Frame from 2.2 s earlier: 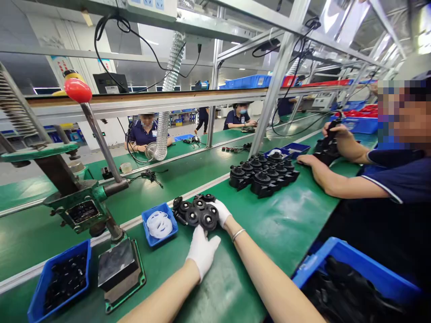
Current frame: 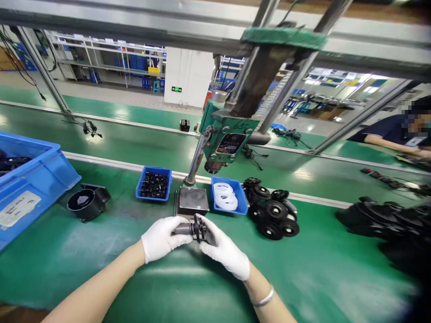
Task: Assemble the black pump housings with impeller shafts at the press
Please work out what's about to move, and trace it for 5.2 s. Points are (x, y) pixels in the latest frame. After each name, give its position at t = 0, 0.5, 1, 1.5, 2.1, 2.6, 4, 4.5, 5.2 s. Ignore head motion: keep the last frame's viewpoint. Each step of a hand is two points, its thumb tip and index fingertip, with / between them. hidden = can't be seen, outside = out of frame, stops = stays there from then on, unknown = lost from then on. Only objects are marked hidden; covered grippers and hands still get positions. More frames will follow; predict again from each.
black impeller with metal shaft: (193, 229) (192, 234) (192, 233) (193, 243) (193, 248) (203, 241) (217, 229) stops
left hand: (192, 239)/(193, 229) (188, 243)/(189, 232) (189, 240)/(191, 231) (190, 250)/(190, 242) (191, 255)/(189, 247) (164, 219)/(159, 228) (194, 236)/(190, 222) (195, 230)/(190, 221) (189, 217)/(188, 219)
right hand: (198, 246)/(192, 216) (199, 242)/(195, 218) (200, 241)/(196, 218) (202, 254)/(200, 238) (203, 258)/(202, 246) (206, 252)/(212, 246) (226, 235)/(225, 224) (223, 236)/(224, 226) (221, 235)/(222, 227)

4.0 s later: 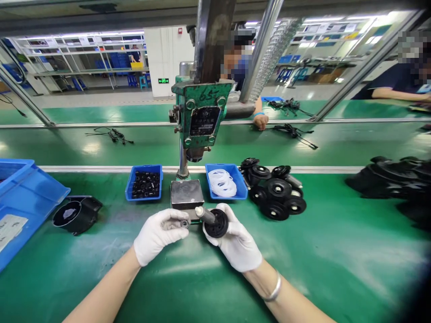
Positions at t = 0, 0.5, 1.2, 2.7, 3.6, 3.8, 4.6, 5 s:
black impeller with metal shaft: (212, 221) (210, 221) (209, 222) (203, 228) (205, 228) (205, 229) (201, 226) (205, 231)
black pump housing: (76, 215) (76, 215) (76, 215) (76, 215) (76, 215) (76, 215) (84, 212) (102, 215)
left hand: (188, 232)/(184, 218) (188, 226)/(184, 216) (181, 213)/(183, 215) (181, 214)/(182, 214) (185, 231)/(183, 204) (187, 238)/(181, 203) (77, 231)/(80, 215) (109, 219)/(108, 202)
right hand: (222, 226)/(221, 214) (218, 227)/(220, 216) (217, 227)/(218, 217) (213, 240)/(216, 232) (212, 240)/(220, 233) (211, 239)/(219, 233) (205, 232)/(211, 227) (210, 235)/(216, 226)

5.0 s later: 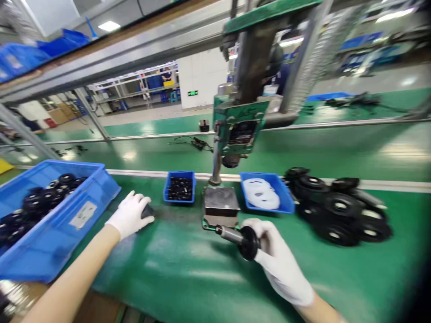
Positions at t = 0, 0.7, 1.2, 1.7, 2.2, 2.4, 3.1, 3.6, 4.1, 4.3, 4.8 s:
black impeller with metal shaft: (242, 240) (245, 257) (225, 273) (222, 271) (213, 251) (212, 252) (212, 251) (212, 251) (214, 250) stops
small black bushing: (219, 230) (216, 243) hidden hidden hidden hidden hidden hidden hidden hidden hidden
black pump housing: (144, 212) (176, 249) (187, 265) (195, 263) (209, 258) (211, 257) (208, 259) (209, 260) (214, 259) stops
left hand: (149, 215)/(148, 201) (155, 221)/(169, 219) (186, 254)/(190, 240) (194, 258)/(194, 246) (201, 228)/(208, 229) (209, 280)/(202, 216) (215, 292)/(208, 216) (217, 287)/(202, 214) (218, 289)/(201, 219) (218, 288)/(201, 220) (216, 289)/(203, 222)
right hand: (248, 243)/(254, 236) (248, 264)/(266, 256) (237, 290)/(241, 275) (229, 289)/(227, 267) (212, 266)/(212, 235) (215, 274)/(216, 231) (213, 286)/(201, 236) (206, 275)/(202, 232) (242, 255)/(239, 228) (272, 256)/(252, 257) (288, 242)/(273, 250)

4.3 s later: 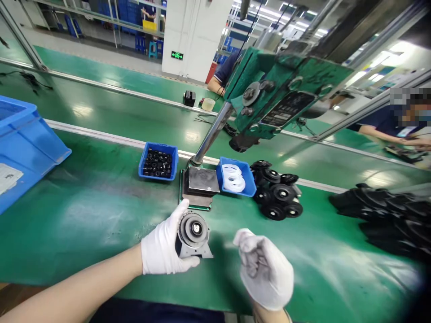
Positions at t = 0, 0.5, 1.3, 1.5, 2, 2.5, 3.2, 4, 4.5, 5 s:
black impeller with metal shaft: (195, 229) (196, 230) (198, 232) (202, 232) (202, 232) (207, 230) (209, 228) hidden hidden hidden
black pump housing: (193, 236) (193, 236) (195, 238) (199, 238) (199, 241) (202, 238) (205, 234) hidden hidden hidden
white sealing ring: hidden hidden (240, 168) (234, 180) (202, 233) (206, 234) (208, 229) hidden hidden hidden
left hand: (193, 259)/(183, 197) (191, 260)/(186, 201) (198, 269)/(186, 204) (191, 256)/(184, 201) (185, 232)/(187, 234) (180, 257)/(186, 222) (202, 254)/(198, 196) unknown
right hand: (252, 233)/(234, 234) (263, 221)/(247, 226) (251, 161)/(249, 166) (238, 189)/(235, 191) (202, 262)/(210, 233) (206, 260)/(216, 265) (258, 228)/(243, 213) outside outside (310, 279)/(276, 274)

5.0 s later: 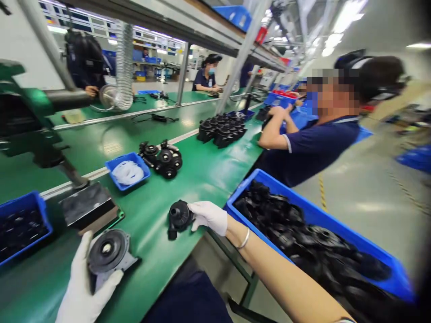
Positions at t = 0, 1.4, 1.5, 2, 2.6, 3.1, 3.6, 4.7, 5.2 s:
black pump housing: hidden (113, 259) (113, 259) (118, 253) (105, 267) (103, 268) (105, 267) (100, 273) (56, 227)
black pump cover with nozzle: (179, 217) (160, 227) (158, 227) (153, 217) (105, 246) (107, 243) (106, 244) (112, 244) (52, 202)
right hand: (188, 204)/(184, 215) (168, 245)/(152, 206) (166, 241)/(150, 204) (154, 217)/(146, 207) (106, 255)/(95, 230) (106, 250)/(101, 228) (104, 252)/(99, 227) (115, 247)/(96, 210) outside

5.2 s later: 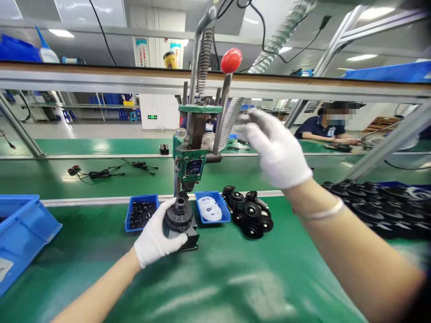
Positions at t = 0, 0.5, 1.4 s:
black pump housing: (181, 231) (185, 216) (184, 219)
black pump cover with nozzle: (180, 213) (186, 202) (184, 205)
press lever with red knob: (226, 90) (266, 158) (315, 157)
left hand: (185, 238)/(177, 203) (190, 221)/(182, 192) (188, 231)/(181, 196)

